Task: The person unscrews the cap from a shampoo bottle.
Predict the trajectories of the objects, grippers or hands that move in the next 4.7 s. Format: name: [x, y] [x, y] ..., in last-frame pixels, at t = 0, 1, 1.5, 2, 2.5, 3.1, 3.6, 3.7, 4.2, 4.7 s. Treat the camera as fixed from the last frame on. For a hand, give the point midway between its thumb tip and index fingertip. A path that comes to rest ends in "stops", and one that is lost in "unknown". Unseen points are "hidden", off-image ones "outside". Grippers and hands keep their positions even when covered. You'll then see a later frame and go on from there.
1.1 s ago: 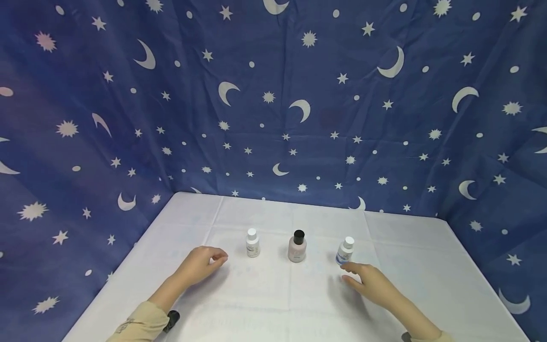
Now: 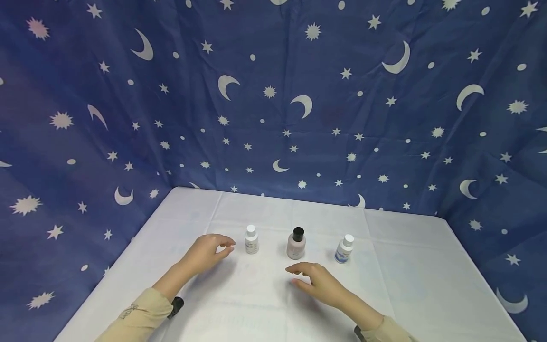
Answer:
small white bottle with pale label: [251, 243] [251, 243] [251, 243] [251, 243] [252, 243] [252, 243] [255, 243] [256, 244] [261, 246] [262, 250]
left hand: [233, 247] [243, 226] [246, 224] [251, 227] [251, 231] [252, 232] [255, 232] [256, 233] [259, 235] [258, 239]
right hand: [288, 276] [267, 263] [262, 258] [258, 249] [252, 245] [249, 243] [251, 242] [252, 242] [256, 245] [257, 249]

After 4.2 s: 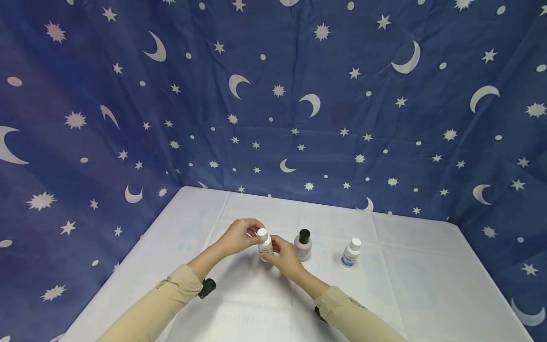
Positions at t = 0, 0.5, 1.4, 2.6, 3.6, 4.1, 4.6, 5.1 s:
small white bottle with pale label: [266, 247] [266, 251] [271, 264] [272, 263] [274, 268] stops
white screw cap: [262, 233] [261, 236] [261, 251] [262, 249] [264, 258] stops
left hand: [264, 236] [263, 240] [264, 251] [266, 251] [265, 259] [267, 259] [264, 260] [272, 253]
right hand: [261, 246] [261, 250] [265, 265] [266, 263] [270, 270] stops

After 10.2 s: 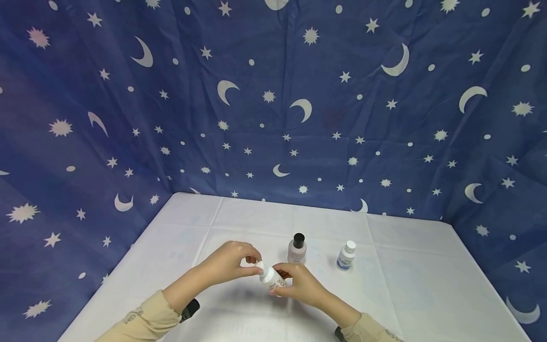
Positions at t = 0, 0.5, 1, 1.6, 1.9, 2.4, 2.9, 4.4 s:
left hand: [260, 269] [257, 268] [262, 261] [259, 270] [261, 267] [259, 265] [264, 266] [264, 259]

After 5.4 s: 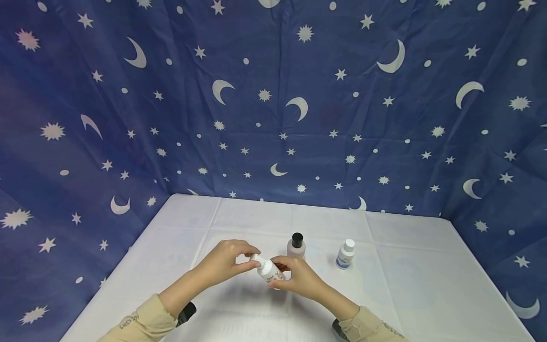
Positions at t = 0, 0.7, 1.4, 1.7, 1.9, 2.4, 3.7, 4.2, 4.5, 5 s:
small white bottle with pale label: [271, 273] [271, 273] [271, 275] [271, 275] [270, 275] [270, 274] [269, 272] [270, 267] [267, 266] [261, 263]
white screw cap: [256, 260] [257, 263] [256, 265] [255, 265] [253, 261] [248, 254] [239, 262] [233, 272] stops
left hand: [260, 260] [260, 262] [256, 267] [255, 264] [253, 261] [249, 255] [239, 264] [235, 273] stops
right hand: [267, 275] [266, 277] [266, 278] [266, 278] [266, 279] [267, 278] [265, 274] [265, 268] [263, 266] [257, 263]

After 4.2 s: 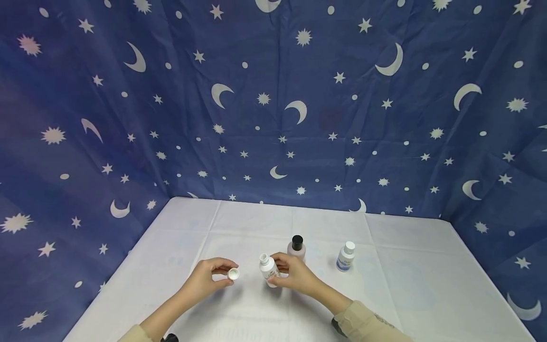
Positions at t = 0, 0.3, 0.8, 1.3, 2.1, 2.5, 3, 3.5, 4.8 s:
small white bottle with pale label: [270, 270] [267, 269] [261, 265] [253, 257] [249, 251] stops
white screw cap: [233, 275] [232, 275] [232, 278] [241, 289] [252, 291] [249, 290] [242, 292] stops
left hand: [235, 276] [234, 277] [233, 280] [243, 292] [255, 292] [252, 293] [245, 294] stops
right hand: [265, 271] [263, 269] [257, 266] [250, 259] [245, 251] [243, 252] [244, 250] [244, 251] [246, 254]

